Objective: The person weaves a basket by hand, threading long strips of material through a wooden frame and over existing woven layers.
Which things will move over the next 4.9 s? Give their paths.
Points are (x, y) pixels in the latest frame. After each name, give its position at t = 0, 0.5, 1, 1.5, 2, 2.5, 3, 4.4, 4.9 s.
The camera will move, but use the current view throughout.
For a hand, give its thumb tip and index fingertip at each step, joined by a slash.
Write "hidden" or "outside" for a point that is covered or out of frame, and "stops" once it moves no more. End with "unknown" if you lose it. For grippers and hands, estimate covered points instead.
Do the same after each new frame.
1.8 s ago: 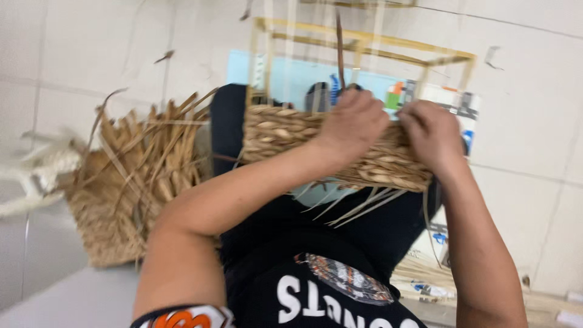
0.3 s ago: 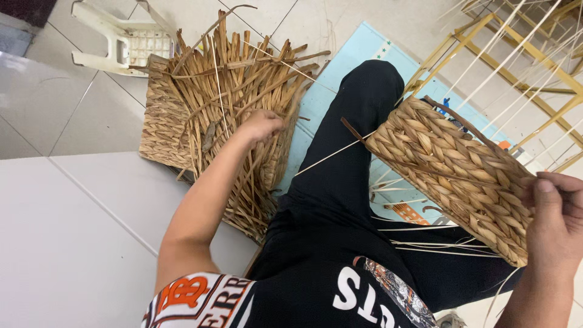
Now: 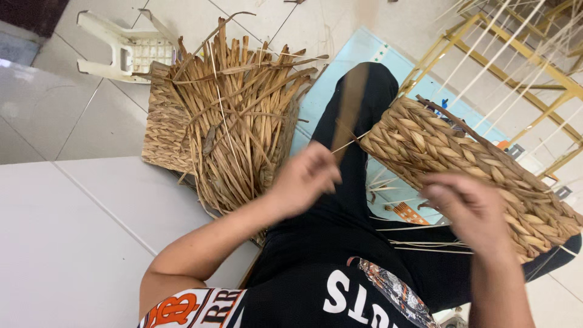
woven basket with yellow frame: (487, 141) (487, 141) (483, 151) (472, 148) (474, 151) (485, 152) (489, 150) hidden hidden
thin tan straw strip: (349, 114) (442, 139) (465, 138) (460, 147) (457, 149) (445, 140) (411, 137) (412, 173) (412, 173)
dark brown straw strip: (469, 130) (469, 130) (469, 130) (476, 126) (485, 121) (495, 114) outside (444, 118) (444, 118)
left hand: (332, 168)/(328, 164) (401, 138)/(405, 132) (554, 180)/(560, 175) (537, 186)/(541, 181) (527, 201)/(530, 185) (533, 170)/(539, 168) (553, 164)/(552, 162) (181, 113)/(178, 118) (251, 60)/(254, 61)
right hand: (442, 193)/(437, 182) outside outside (561, 206)/(567, 202) (564, 183)/(567, 185) (547, 184)/(553, 176) (549, 187)/(551, 186) unknown

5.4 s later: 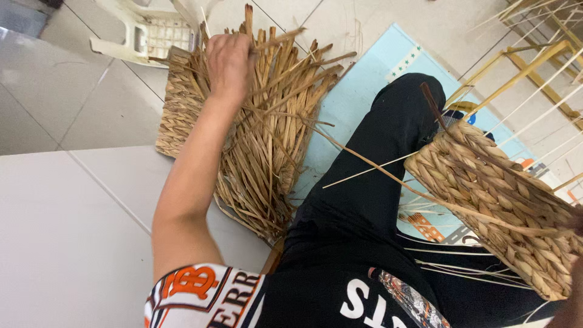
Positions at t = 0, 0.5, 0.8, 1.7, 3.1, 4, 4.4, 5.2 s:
woven basket with yellow frame: (519, 169) (544, 170) (544, 170) outside (546, 182) (556, 188) (551, 184) (558, 189)
thin tan straw strip: (433, 199) (433, 199) (433, 199) (433, 199) (433, 199) (427, 173) (457, 190) (536, 236)
wide tan straw strip: (255, 48) (361, 124) (379, 86) (384, 144) (397, 155) (394, 154) (516, 175) (505, 114)
dark brown straw strip: (474, 153) (474, 153) (474, 153) (474, 153) (474, 153) (474, 153) (468, 127) (434, 136)
left hand: (251, 54)/(247, 54) (345, 101)/(338, 95) unknown
right hand: (557, 216)/(575, 203) (420, 154)/(421, 150) (544, 175)/(556, 181) (573, 214)/(578, 212) (581, 198)/(581, 202) (571, 211)/(579, 204) (581, 204)/outside (570, 207)/(573, 205)

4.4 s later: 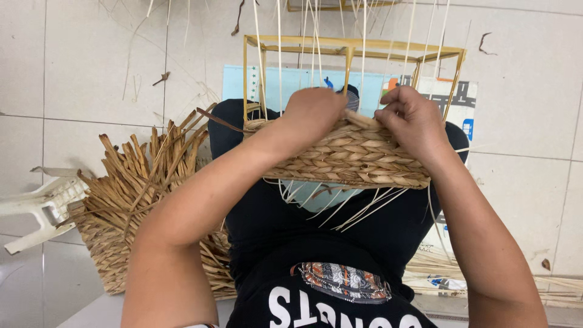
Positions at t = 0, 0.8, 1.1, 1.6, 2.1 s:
thin tan straw strip: (255, 180) (295, 182) (295, 182) (295, 182) hidden
wide tan straw strip: (351, 117) (301, 86) (251, 59) (305, 110) (255, 119)
dark brown straw strip: (241, 129) (245, 143) (325, 83) (285, 92) (250, 99)
left hand: (333, 119)/(339, 110) (364, 102)/(364, 106) (357, 117)/(360, 114) (316, 114)/(304, 113) (319, 114)/(323, 104)
right hand: (377, 115)/(385, 108) (373, 121)/(374, 119) (363, 117)/(361, 107) (364, 110)/(362, 107) (364, 108)/(364, 107)

